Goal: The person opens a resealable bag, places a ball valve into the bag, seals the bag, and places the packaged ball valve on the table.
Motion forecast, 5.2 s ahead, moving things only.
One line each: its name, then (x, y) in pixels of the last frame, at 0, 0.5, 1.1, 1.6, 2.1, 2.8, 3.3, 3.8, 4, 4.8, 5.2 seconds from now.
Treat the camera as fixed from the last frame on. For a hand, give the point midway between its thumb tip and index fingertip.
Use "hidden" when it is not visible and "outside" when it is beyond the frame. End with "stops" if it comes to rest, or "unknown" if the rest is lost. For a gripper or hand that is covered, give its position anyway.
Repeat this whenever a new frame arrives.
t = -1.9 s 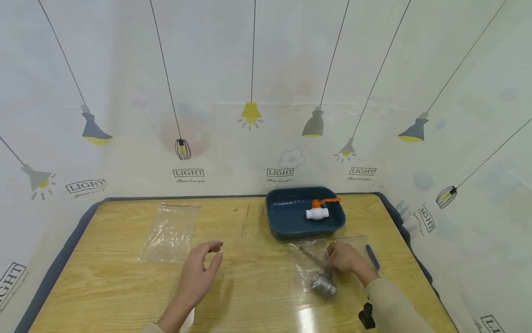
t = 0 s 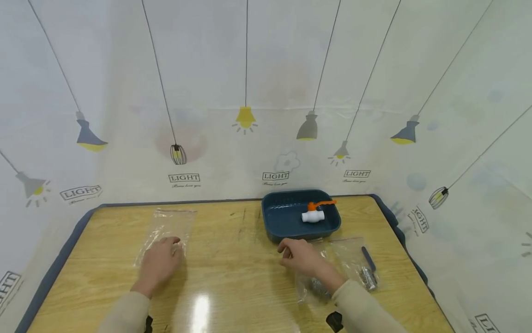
clear resealable bag with red strip: (167, 237) (168, 237) (175, 253) (178, 255) (192, 273) (204, 278) (220, 271) (222, 270) stops
left hand: (185, 239) (183, 237) (187, 238) (179, 231) (189, 239) (216, 237) (237, 241) (240, 242) (241, 243) (249, 246) (249, 247)
right hand: (279, 252) (264, 261) (260, 262) (260, 264) (260, 266) (259, 262) (257, 244) (251, 243) (252, 243) (251, 247) (251, 250)

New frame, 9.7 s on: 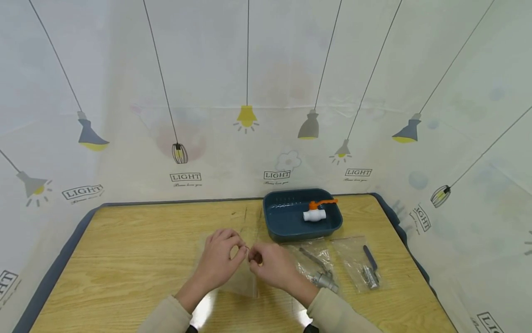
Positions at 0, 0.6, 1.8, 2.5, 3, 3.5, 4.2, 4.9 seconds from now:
left hand: (248, 245) (247, 243) (244, 240) (244, 241) (248, 248) (249, 258) (245, 266) (239, 261)
right hand: (252, 256) (253, 257) (259, 269) (256, 273) (251, 261) (251, 261) (261, 254) (264, 256)

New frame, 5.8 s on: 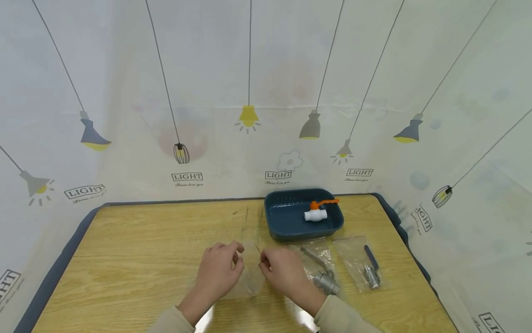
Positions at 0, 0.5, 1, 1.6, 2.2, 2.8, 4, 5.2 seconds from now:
white ball valve with orange handle: (316, 213) (316, 213) (316, 213) (317, 212) (319, 215) (322, 213) (308, 220) (287, 221)
right hand: (262, 259) (260, 253) (286, 226) (305, 209) (310, 211) (313, 217) (299, 219) (280, 217)

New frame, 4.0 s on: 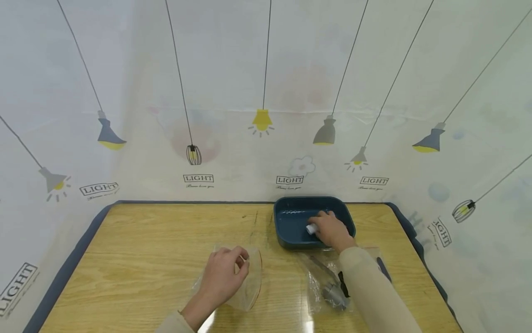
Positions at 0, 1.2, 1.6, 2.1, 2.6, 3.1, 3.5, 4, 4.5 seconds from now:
white ball valve with orange handle: (319, 228) (298, 228) (286, 246) (273, 267) (270, 276) (271, 272) (269, 274) (266, 275) (264, 274)
left hand: (251, 257) (249, 256) (251, 255) (255, 254) (257, 255) stops
right hand: (309, 225) (291, 223) (280, 239) (269, 258) (267, 268) (265, 261) (261, 264) stops

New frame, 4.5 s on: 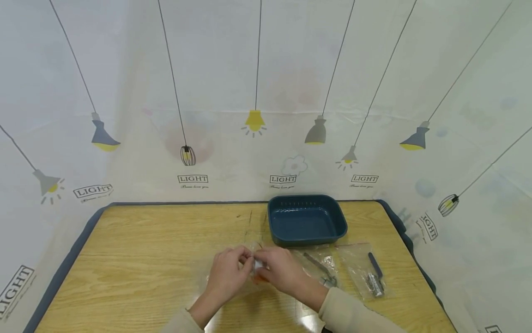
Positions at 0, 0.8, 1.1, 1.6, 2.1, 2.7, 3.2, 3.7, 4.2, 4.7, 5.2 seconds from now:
clear resealable bag with red strip: (233, 274) (235, 273) (236, 272) (237, 270) (237, 268) (238, 268) (239, 267) (252, 264) (248, 265) stops
white ball valve with orange handle: (258, 270) (252, 275) (250, 276) (246, 277) (244, 275) (242, 273) (240, 277) (258, 271) (249, 273) (244, 277) (246, 275)
left hand: (255, 253) (255, 252) (254, 251) (251, 247) (249, 241) (244, 243) (238, 244) (239, 245) (243, 239) (247, 239) (250, 244)
right hand: (256, 262) (256, 264) (256, 265) (258, 275) (257, 275) (262, 270) (268, 251) (276, 239) (264, 249) (252, 248) (254, 248)

